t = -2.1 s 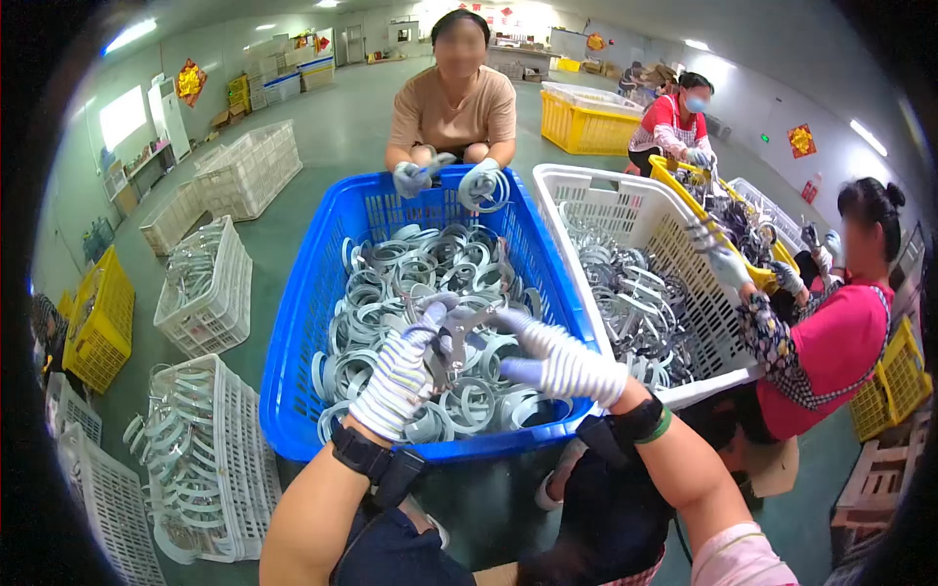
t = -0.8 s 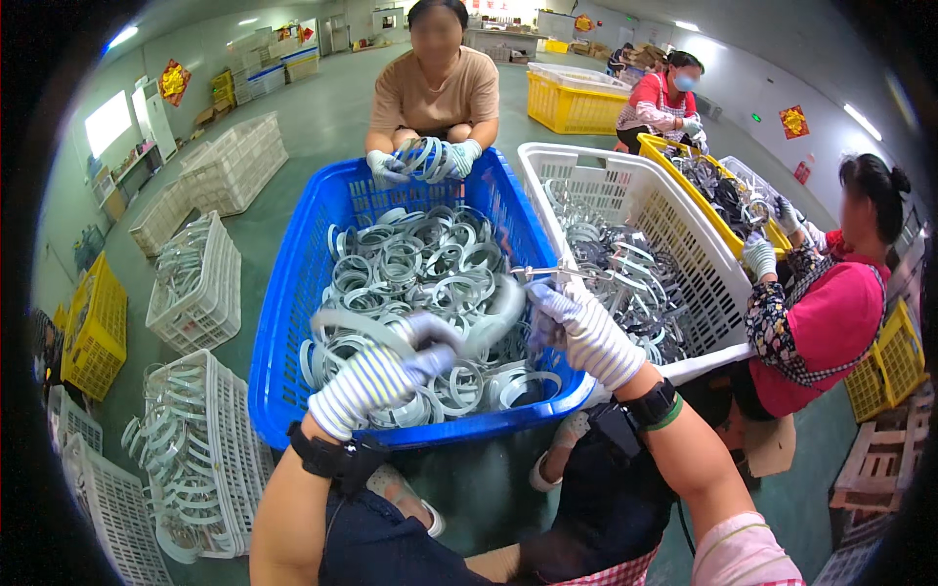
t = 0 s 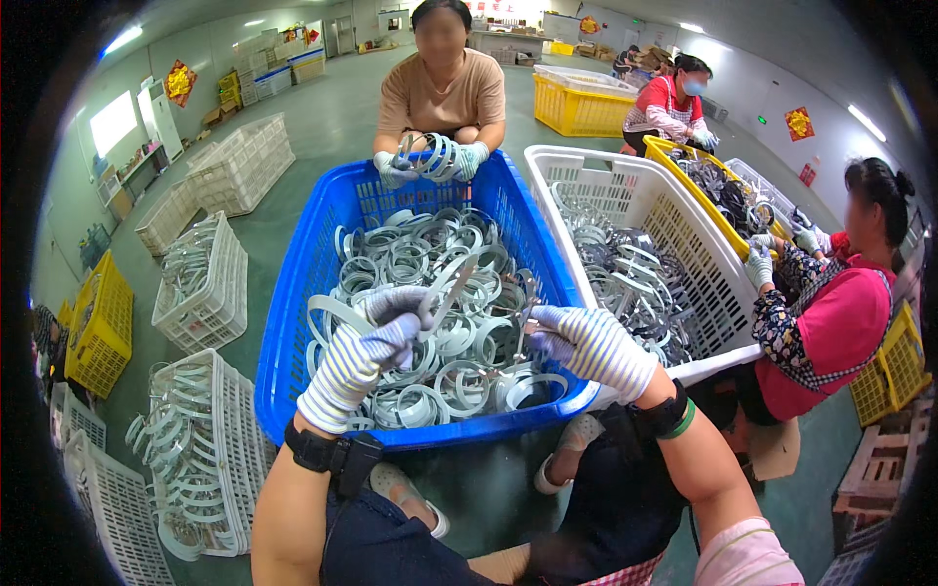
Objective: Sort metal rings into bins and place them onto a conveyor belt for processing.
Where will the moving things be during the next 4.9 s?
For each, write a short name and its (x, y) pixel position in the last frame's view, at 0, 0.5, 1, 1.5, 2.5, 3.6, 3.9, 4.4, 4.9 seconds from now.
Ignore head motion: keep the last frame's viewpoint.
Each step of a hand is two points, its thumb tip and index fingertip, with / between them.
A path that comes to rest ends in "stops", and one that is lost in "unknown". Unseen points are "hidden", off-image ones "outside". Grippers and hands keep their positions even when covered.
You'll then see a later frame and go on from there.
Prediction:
three-pronged wire hanging rack: (523, 315) (527, 299) (514, 323) (514, 309) (506, 323) (519, 310) (532, 329) (546, 314) (524, 312)
pale grey metal ring: (451, 293) (463, 267) (470, 275) (490, 272) (495, 288) (518, 295) (554, 344) (519, 338) (523, 312)
pale grey metal ring: (344, 322) (343, 334) (371, 345) (377, 328) (375, 354) (375, 356) (439, 365) (465, 372) (417, 282)
left hand: (410, 316)/(422, 295) (447, 319)/(432, 291) (480, 359)/(423, 264) (486, 346)/(438, 268) (473, 338)/(435, 265) (477, 332)/(463, 292) (518, 448)/(519, 427) (484, 386)/(489, 364) (365, 278)/(392, 272)
right hand: (539, 341)/(530, 319) (550, 319)/(545, 297) (525, 330)/(503, 359) (519, 327)/(513, 341) (531, 329)/(497, 353) (527, 325)/(510, 341) (514, 379)/(492, 366) (560, 302)/(546, 315) (526, 345)/(516, 321)

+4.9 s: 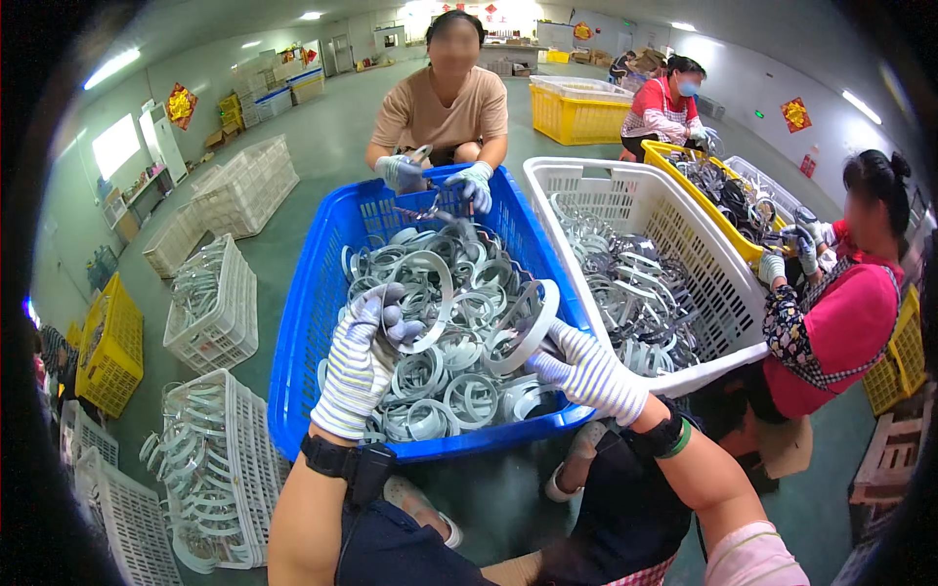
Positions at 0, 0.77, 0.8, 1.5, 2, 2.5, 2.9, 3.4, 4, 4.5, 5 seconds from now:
three-pronged wire hanging rack: (525, 325) (532, 329) (531, 329) (533, 316) (537, 318) (524, 325) (520, 329) (523, 327) (601, 273) (665, 256) (656, 263)
pale grey metal ring: (523, 325) (528, 326) (529, 325) (538, 313) (534, 312) (526, 322) (525, 326) (526, 325) (611, 262) (686, 248) (665, 253)
pale grey metal ring: (419, 300) (462, 306) (463, 308) (468, 297) (486, 295) (487, 288) (497, 301) (498, 294) (611, 224) (693, 213) (669, 217)
left hand: (369, 298)/(395, 291) (452, 354)/(445, 334) (454, 358)/(444, 337) (464, 355)/(448, 324) (503, 373)/(485, 305) (459, 343)/(452, 302) (468, 358)/(469, 327) (480, 363)/(465, 305) (445, 352)/(446, 337) (472, 389)/(487, 380) (491, 362)/(483, 362)
right hand: (527, 357)/(517, 334) (551, 349)/(538, 324) (554, 349)/(539, 324) (559, 333)/(548, 304) (552, 334)/(548, 308) (548, 330)/(554, 353) (545, 333)/(547, 356) (538, 342)/(527, 352) (587, 285)/(584, 303) (664, 258)/(665, 295) (640, 265)/(636, 301)

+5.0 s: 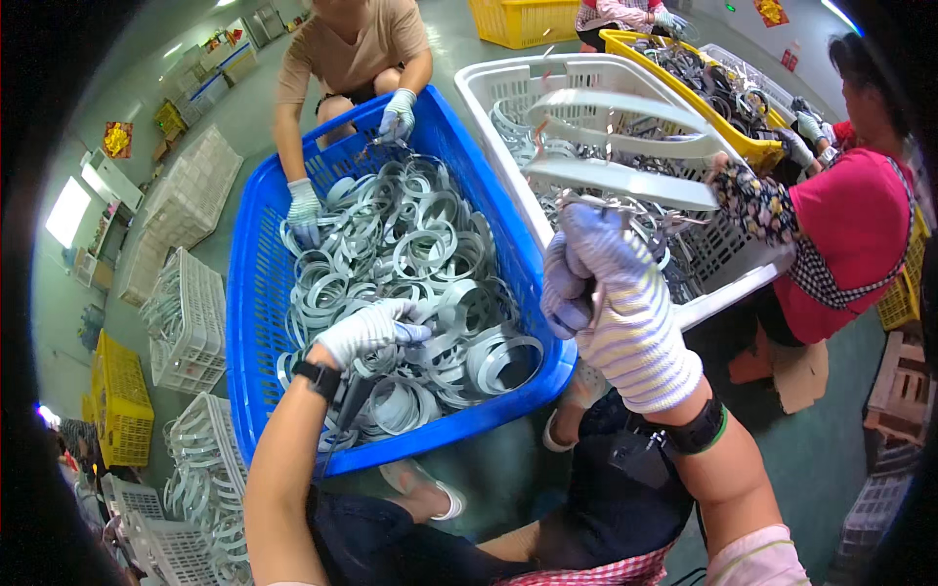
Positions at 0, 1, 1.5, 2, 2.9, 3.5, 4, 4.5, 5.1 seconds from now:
three-pronged wire hanging rack: (608, 202) (441, 304) (503, 270) (464, 333) (445, 319) (619, 178) (641, 253) (623, 206) (613, 200)
pale grey metal ring: (621, 183) (445, 316) (509, 237) (461, 336) (430, 314) (629, 153) (640, 236) (618, 196) (609, 189)
pale grey metal ring: (621, 120) (435, 250) (512, 190) (404, 335) (383, 316) (622, 117) (618, 215) (613, 175) (607, 174)
pale grey metal ring: hidden (315, 357) (426, 361) (266, 315) (316, 325) (611, 84) (603, 199) (608, 162) (605, 160)
bunch of pale grey metal rings: hidden hidden (308, 377) (247, 384) (251, 382) (264, 388) (263, 377) (258, 335) (308, 299)
left hand: (430, 334)/(426, 332) (384, 369)/(397, 356) (401, 391)/(411, 361) (261, 330)/(272, 314) (329, 383)/(328, 321) (334, 370)/(330, 326) (349, 330)/(353, 292) (288, 303)/(295, 293) (335, 304)/(329, 302)
right hand: (578, 211)/(580, 268) (432, 349)/(416, 321) (484, 255)/(464, 257) (465, 349)/(448, 292) (481, 327)/(465, 295) (638, 180)/(622, 198) (699, 243)/(693, 239) (616, 218)/(610, 205) (525, 256)/(534, 228)

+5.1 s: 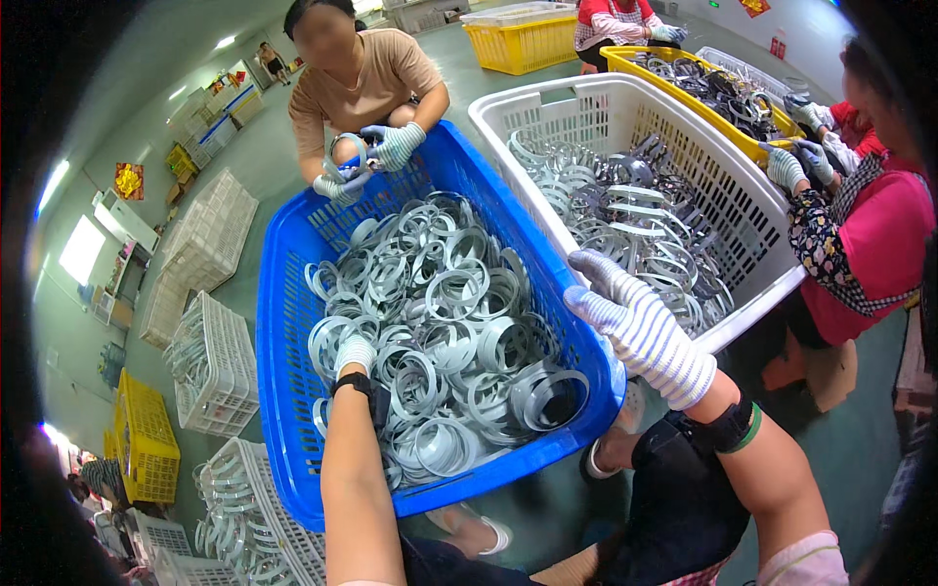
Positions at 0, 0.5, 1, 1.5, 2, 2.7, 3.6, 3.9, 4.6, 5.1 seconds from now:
bunch of pale grey metal rings: (337, 344) (276, 356) (303, 421) (383, 431) (324, 393) (420, 450) (362, 440) (302, 416) (290, 425) (305, 437)
three-pronged wire hanging rack: hidden (414, 321) (464, 354) (472, 371) (494, 308) (526, 338) (538, 311) (506, 315) (503, 339) (516, 309)
pale grey metal ring: hidden hidden hidden hidden (361, 373) (468, 432) (466, 388) (382, 380) (384, 356) (397, 317)
left hand: (365, 348)/(358, 346) (339, 343)/(348, 343) (345, 377)/(349, 356) (440, 408)/(444, 384) (328, 387)/(341, 377) (365, 440)/(412, 432) (428, 451)/(447, 423) (322, 416)/(335, 391) (378, 436)/(369, 395) (400, 436)/(373, 383)
right hand: (568, 299)/(570, 267) (508, 343)/(498, 284) (498, 374)/(479, 358) (498, 375)/(474, 354) (528, 346)/(509, 318) (497, 381)/(490, 365) (507, 346)/(498, 345) (509, 352)/(491, 313) (527, 349)/(512, 328) (542, 329)/(526, 294)

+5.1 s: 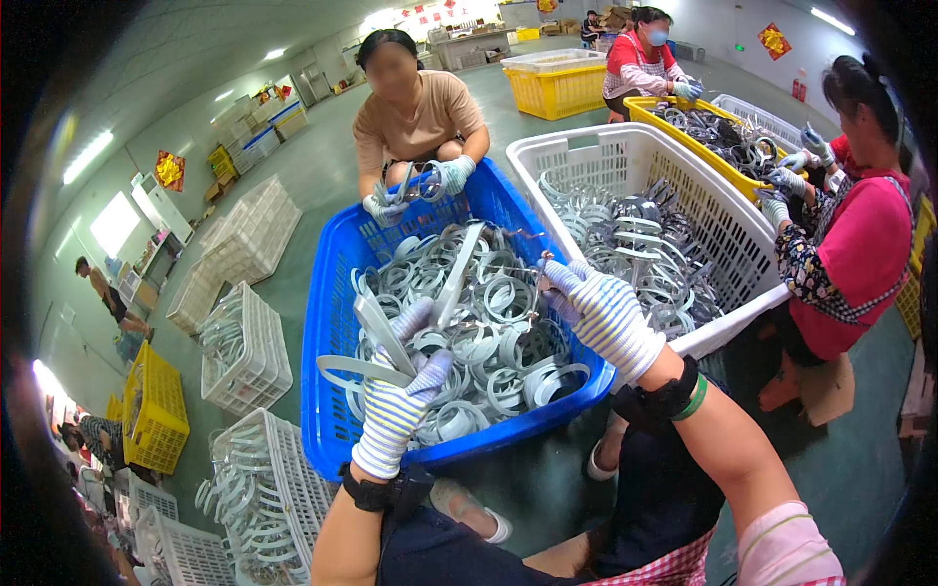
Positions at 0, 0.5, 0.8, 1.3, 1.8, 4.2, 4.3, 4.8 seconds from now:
bunch of pale grey metal rings: (372, 352) (381, 361) (388, 358) (379, 362) (382, 365) (342, 372) (341, 372) (336, 385)
three-pronged wire hanging rack: (536, 281) (518, 304) (512, 311) (515, 306) (499, 332) (529, 329) (525, 330) (515, 325)
pale grey metal ring: (457, 274) (464, 267) (461, 265) (480, 281) (485, 310) (520, 324) (515, 326) (508, 328)
pale grey metal ring: hidden hidden hidden hidden hidden (409, 304) (409, 306) (426, 313)
left hand: (446, 357)/(432, 320) (468, 355)/(409, 295) (483, 361)/(425, 299) (464, 350)/(400, 292) (470, 354)/(434, 321) (365, 327)/(381, 319) (364, 327)/(380, 319) (381, 339)/(391, 324)
right hand: (554, 298)/(544, 271) (526, 317)/(519, 324) (515, 331)/(506, 336) (525, 313)/(513, 326) (498, 339)/(494, 346) (531, 345)/(521, 321) (529, 348)/(520, 324) (531, 338)/(529, 332)

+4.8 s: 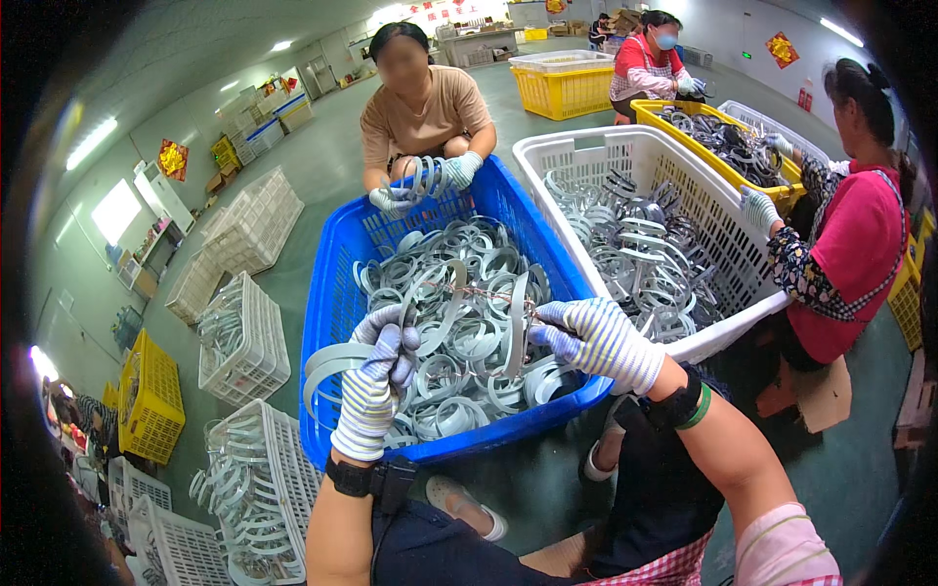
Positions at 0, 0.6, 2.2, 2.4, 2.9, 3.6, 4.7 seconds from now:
bunch of pale grey metal rings: (343, 374) (356, 397) (395, 398) (393, 390) (408, 421) (331, 386) (368, 392)
three-pronged wire hanging rack: (525, 319) (537, 318) (519, 317) (568, 296) (571, 288) (526, 329) (538, 314)
pale grey metal ring: (517, 322) (532, 317) (521, 308) (574, 278) (589, 279) (516, 326) (533, 308)
pale grey metal ring: (437, 305) (448, 306) (486, 285) (573, 239) (611, 250) (475, 327) (500, 288)
pale grey metal ring: hidden hidden hidden hidden (514, 345) (426, 309) (466, 273)
left hand: (391, 329)/(401, 314) (443, 374)/(428, 349) (465, 335)/(456, 305) (481, 351)/(482, 333) (497, 366)/(503, 341) (386, 329)/(405, 313) (444, 339)/(421, 290)
right hand: (540, 333)/(538, 327) (553, 322)/(546, 324) (536, 322)/(529, 338) (534, 322)/(525, 328) (549, 321)/(540, 308) (537, 346)/(528, 323) (542, 313)/(530, 321)

